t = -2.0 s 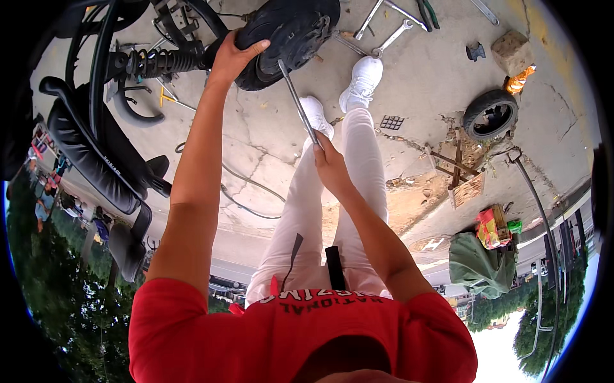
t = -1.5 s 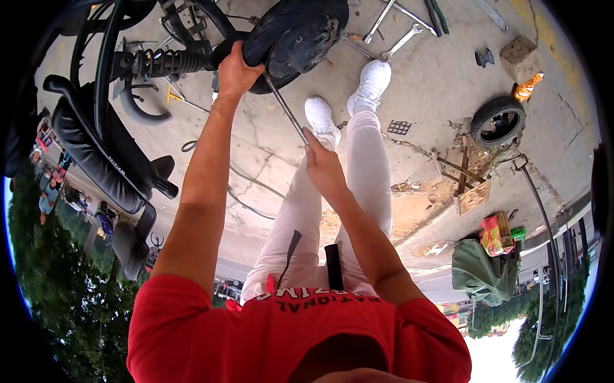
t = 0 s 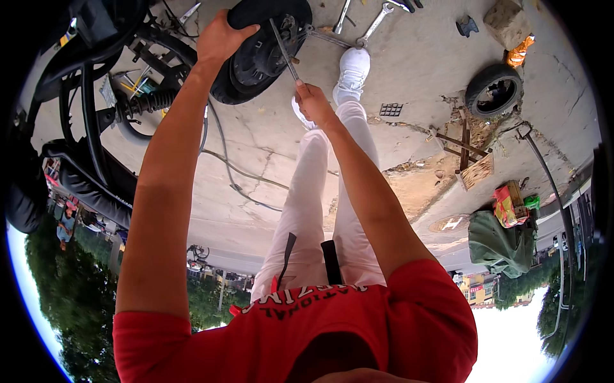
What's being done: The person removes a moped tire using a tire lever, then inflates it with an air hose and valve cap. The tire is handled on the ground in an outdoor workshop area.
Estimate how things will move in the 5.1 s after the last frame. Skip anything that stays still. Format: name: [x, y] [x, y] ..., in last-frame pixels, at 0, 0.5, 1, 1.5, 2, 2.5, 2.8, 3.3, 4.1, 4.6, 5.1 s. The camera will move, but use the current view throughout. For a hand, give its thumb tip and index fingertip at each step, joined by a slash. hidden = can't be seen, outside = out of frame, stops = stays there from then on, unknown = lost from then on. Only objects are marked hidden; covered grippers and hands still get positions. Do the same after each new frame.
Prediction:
moped wheel with black tire: [261, 48] [262, 41] [263, 41] [266, 38] [263, 40] [266, 42] [266, 41] [267, 37] [267, 36] [265, 41] [269, 34]
long dark steel tire lever: [285, 52] [285, 60] [293, 56] [288, 76] [268, 76] [265, 78] [278, 74] [303, 70] [322, 61] [301, 3] [313, 56]
left hand: [256, 27]/[230, 16] [259, 32]/[233, 21] [259, 37]/[233, 24] [260, 51]/[236, 34] [256, 50]/[228, 32] [254, 51]/[230, 34] [255, 53]/[228, 34] [259, 56]/[234, 34] [266, 59]/[239, 41] [269, 53]/[245, 45] [263, 42]/[241, 39]
right hand: [298, 82]/[299, 102] [301, 94]/[302, 116] [308, 83]/[311, 103] [298, 109]/[298, 131] [269, 102]/[265, 120] [268, 100]/[263, 118] [285, 98]/[284, 118] [322, 93]/[326, 107] [355, 78]/[373, 98] outside [348, 82]/[360, 103]

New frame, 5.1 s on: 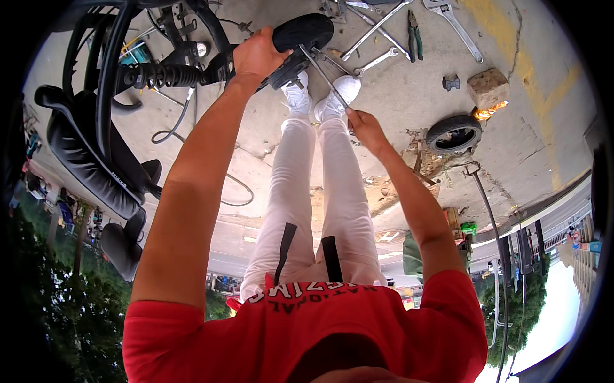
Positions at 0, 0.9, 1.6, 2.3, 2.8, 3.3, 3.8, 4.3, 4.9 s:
moped wheel with black tire: [296, 46] [282, 53] [280, 54] [279, 58] [282, 60] [284, 57] [278, 59] [281, 57] [283, 55]
long dark steel tire lever: [324, 78] [307, 150] [333, 120] [376, 142] [327, 110] [330, 122] [330, 115] [343, 65] [332, 17]
left hand: [288, 52]/[268, 41] [263, 53]/[237, 44] [262, 52]/[237, 43] [272, 38]/[248, 17] [275, 37]/[250, 18] [274, 39]/[249, 19] [273, 38]/[248, 19] [277, 40]/[253, 19] [271, 46]/[250, 30]
right hand: [348, 110]/[350, 127] [279, 159]/[280, 143] [314, 150]/[313, 138] [294, 97]/[287, 88] [261, 89]/[262, 80] [255, 81]/[263, 73] [291, 94]/[291, 86] [366, 81]/[363, 76] outside

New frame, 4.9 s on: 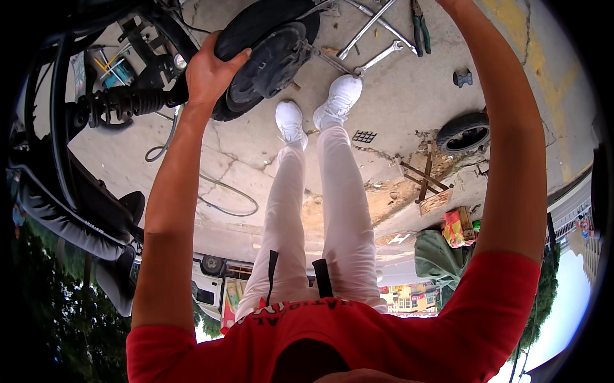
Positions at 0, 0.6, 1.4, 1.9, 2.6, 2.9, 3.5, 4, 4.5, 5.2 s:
moped wheel with black tire: [265, 59] [266, 61] [264, 94] [263, 81] [273, 84] [282, 88] [283, 95] [272, 107] [279, 98] [278, 103]
long dark steel tire lever: [319, 7] [406, 86] stops
flat silver tire lever: [333, 62] [333, 62] [329, 71] [410, 75] [414, 70] [422, 77] [387, 61] [387, 51] stops
left hand: [248, 50]/[223, 34] [247, 56]/[221, 27] [241, 135]/[219, 114] [242, 106]/[216, 93] [250, 119]/[226, 106] [256, 123]/[238, 111] [259, 136]/[247, 119] [290, 147]/[263, 122] [234, 125]/[243, 125] [228, 122]/[240, 121]
right hand: outside [398, 112]/[392, 117] [332, 76]/[336, 73] [420, 92]/[423, 90] [373, 60]/[375, 63] [394, 65]/[391, 65] [375, 74]/[376, 75] [357, 48]/[368, 51] [325, 61]/[326, 62] [322, 69]/[328, 74]

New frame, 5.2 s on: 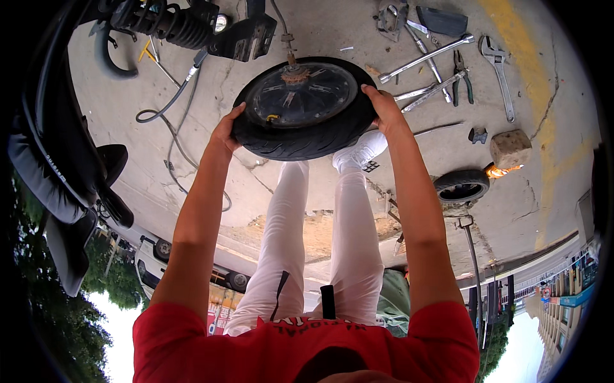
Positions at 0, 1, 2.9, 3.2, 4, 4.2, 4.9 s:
moped wheel with black tire: [304, 103] [297, 60] [299, 71] [280, 75] [302, 63] [299, 63] [299, 57]
long dark steel tire lever: [432, 128] [432, 128] [302, 143] [333, 101] [370, 54] [429, 40] [400, 80]
left hand: [244, 104]/[255, 108] [251, 92]/[262, 84] [304, 91]/[301, 87] [303, 92]/[299, 88] [299, 92]/[299, 91] [289, 93]/[289, 91] [296, 129]/[307, 131]
right hand: [363, 85]/[363, 92] [376, 64]/[385, 58] [313, 148]/[314, 134] [271, 72]/[291, 58] [433, 26]/[430, 33] [441, 42]/[437, 46] [412, 123]/[403, 114]

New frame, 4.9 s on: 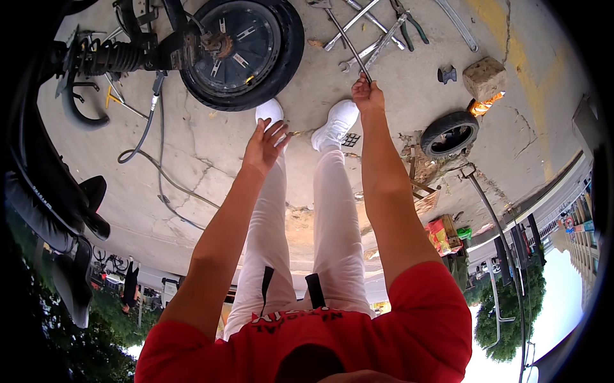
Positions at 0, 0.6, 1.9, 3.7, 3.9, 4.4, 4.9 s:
left hand: [259, 120]/[272, 120] [295, 214]/[313, 213] [295, 221]/[298, 208] unknown
right hand: [377, 82]/[365, 77] [356, 211]/[346, 206] [287, 164]/[287, 162] unknown

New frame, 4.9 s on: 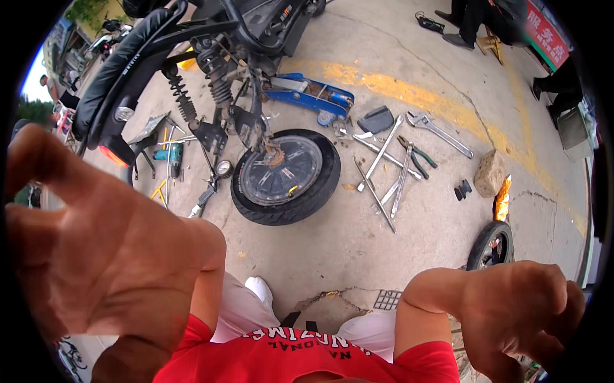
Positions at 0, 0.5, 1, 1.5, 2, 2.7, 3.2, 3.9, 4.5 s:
tire inflator with gauge and air hose: [214, 183] [214, 183] [226, 180] [197, 199] [167, 251] [332, 172] [364, 193] [358, 164] [361, 166]

